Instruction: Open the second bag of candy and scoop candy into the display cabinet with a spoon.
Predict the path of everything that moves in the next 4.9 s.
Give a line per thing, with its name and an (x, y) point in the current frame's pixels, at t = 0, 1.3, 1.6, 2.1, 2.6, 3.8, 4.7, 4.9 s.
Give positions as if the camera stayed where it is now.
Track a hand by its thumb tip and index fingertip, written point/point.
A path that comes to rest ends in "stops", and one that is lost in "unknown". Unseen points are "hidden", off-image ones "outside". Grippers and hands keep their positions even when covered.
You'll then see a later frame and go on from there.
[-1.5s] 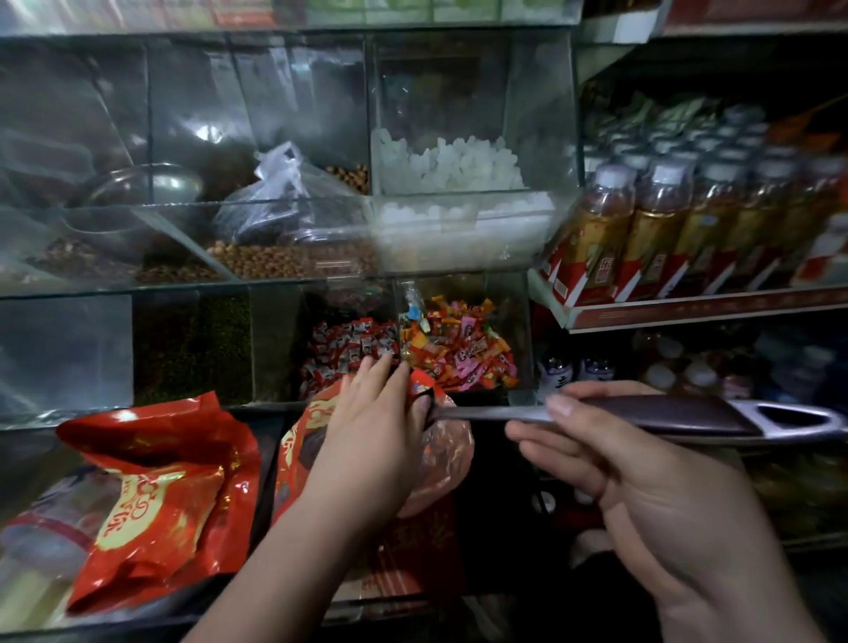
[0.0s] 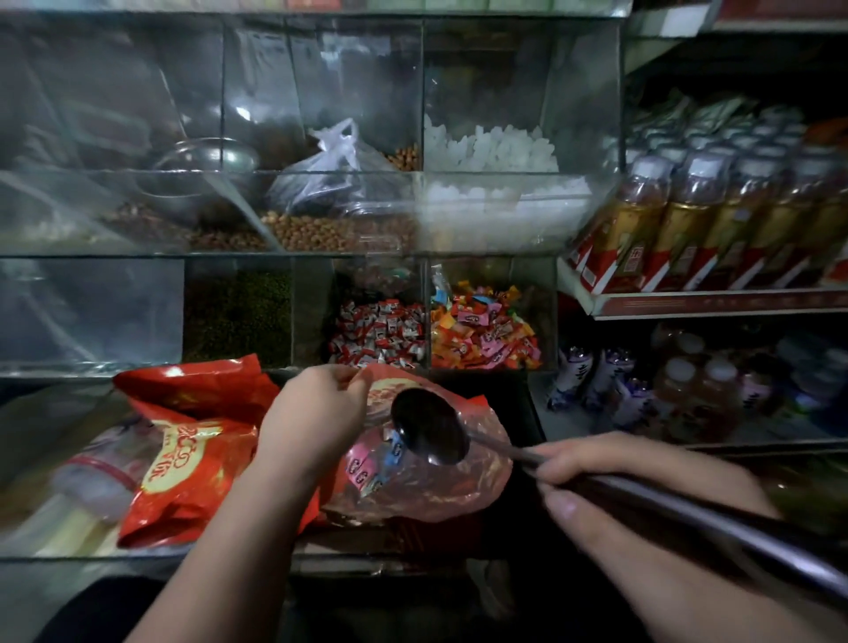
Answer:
metal ladle spoon with dark handle: (570, 475) (425, 446) (416, 431) (440, 441) (524, 405) (671, 318) (557, 297) (592, 321)
red candy bag with clear window: (398, 457) (401, 467) (402, 473) (396, 461) (387, 439) (436, 482) stops
scoopful of colorful wrapped candies: (374, 461) (370, 454) (366, 471) (375, 448) (386, 422) hidden (465, 305) hidden
left hand: (365, 368)/(362, 379) (357, 396)/(379, 404) (348, 405)/(379, 403) (345, 394)/(368, 391) (343, 380)/(346, 322) (507, 303)/(507, 287) (435, 318)/(444, 318) (426, 345)/(433, 346)
right hand: (499, 555)/(516, 530) (415, 456)/(398, 446) (404, 436)/(392, 438) (434, 428)/(435, 431) (531, 382)/(523, 384) (645, 297)/(648, 294) (561, 294)/(555, 294) (607, 313)/(606, 312)

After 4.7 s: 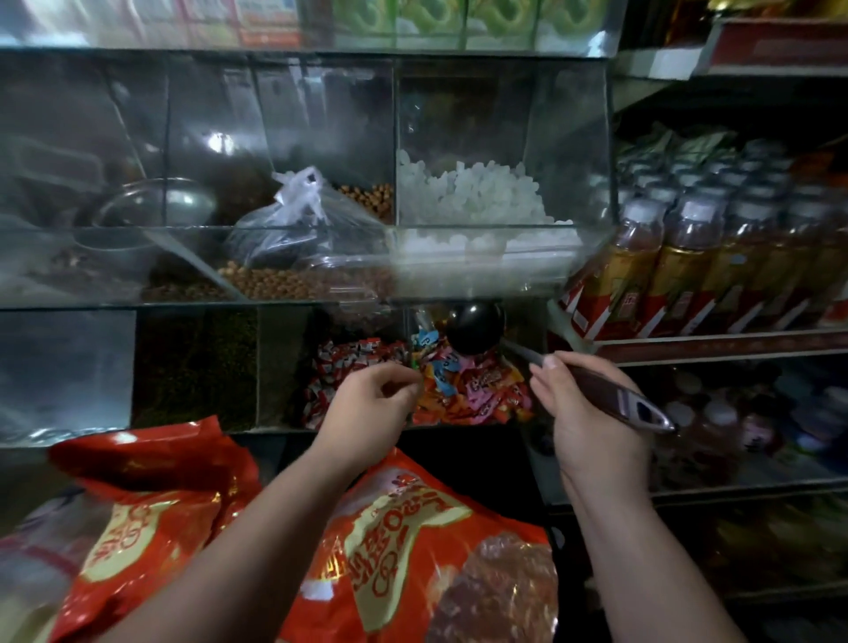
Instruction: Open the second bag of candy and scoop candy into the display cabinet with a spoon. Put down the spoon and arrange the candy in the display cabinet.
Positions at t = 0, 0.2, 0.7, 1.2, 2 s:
metal ladle spoon with dark handle: (550, 363) (591, 396) (364, 370) (376, 387) (402, 421)
left hand: (415, 379)/(425, 378) (404, 417)/(412, 417) (310, 398)/(318, 394) (366, 313)/(374, 304) (436, 261)/(434, 240)
right hand: (554, 357)/(547, 357) (606, 384)/(607, 387) (375, 347)/(378, 361) (390, 345)/(373, 345) (481, 248)/(484, 245)

